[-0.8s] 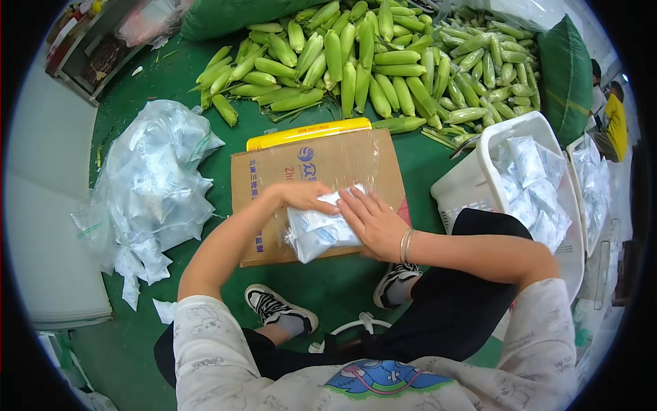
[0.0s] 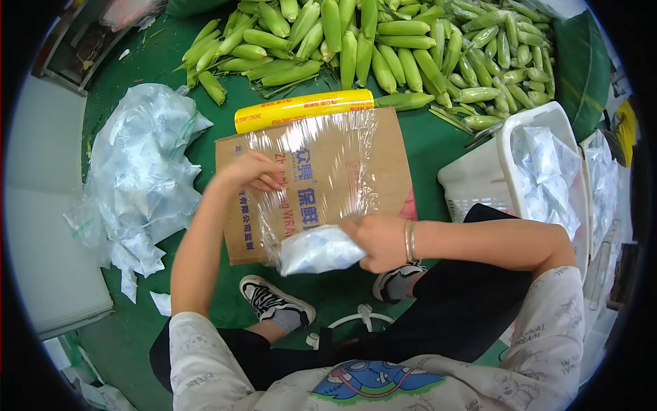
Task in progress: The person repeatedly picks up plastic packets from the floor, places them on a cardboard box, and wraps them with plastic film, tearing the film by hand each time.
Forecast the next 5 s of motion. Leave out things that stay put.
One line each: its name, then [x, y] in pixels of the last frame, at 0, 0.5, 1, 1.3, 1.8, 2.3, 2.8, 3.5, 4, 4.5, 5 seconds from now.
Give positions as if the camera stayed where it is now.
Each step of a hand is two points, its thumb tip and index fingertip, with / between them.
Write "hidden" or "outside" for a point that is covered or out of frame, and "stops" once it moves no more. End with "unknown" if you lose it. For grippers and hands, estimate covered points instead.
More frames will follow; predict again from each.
white plastic packet: [320, 250] [325, 212] [353, 347] [309, 307] [272, 323] [446, 277] hidden hidden hidden hidden hidden
white plastic packet: [161, 303] [161, 303] [161, 303] [161, 303] [161, 303] [161, 303] [164, 300] [252, 167] [330, 203] [313, 197] [329, 226]
left hand: [289, 175]/[286, 186] [330, 212]/[308, 195] [374, 332]/[369, 337] [322, 302]/[353, 312] [251, 281]/[267, 272] [338, 371]/[348, 327] [169, 293]/[168, 315] [242, 214]/[224, 144] [308, 226]/[321, 170] [263, 251]/[254, 254] [333, 254]/[331, 218]
right hand: [361, 257]/[350, 230] [320, 201]/[302, 199] [307, 237]/[294, 206] [301, 269]/[298, 260] [273, 368]/[267, 351] [544, 171]/[512, 170] [502, 147]/[501, 158] [386, 238]/[376, 221] [342, 178]/[336, 171] [352, 216]/[323, 171] [350, 240]/[323, 212]

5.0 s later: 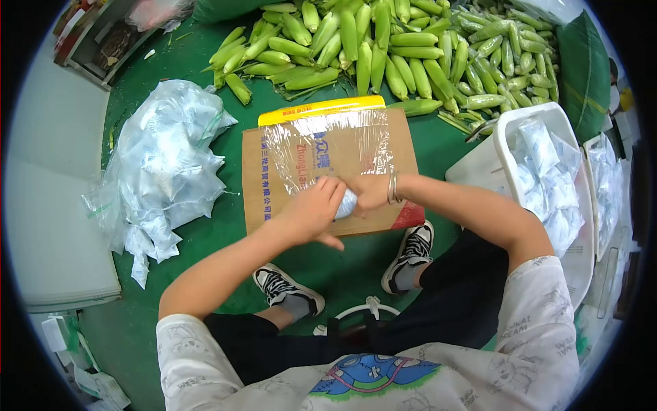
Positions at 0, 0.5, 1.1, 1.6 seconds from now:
white plastic packet: [343, 202] [326, 227] [337, 203] [360, 283]
left hand: [345, 225]/[345, 191] [345, 219]/[353, 197] [351, 187]/[336, 177] [379, 263]/[368, 272]
right hand: [361, 216]/[338, 193] [368, 228]/[349, 191] [355, 187]/[335, 180] [339, 228]/[324, 206]

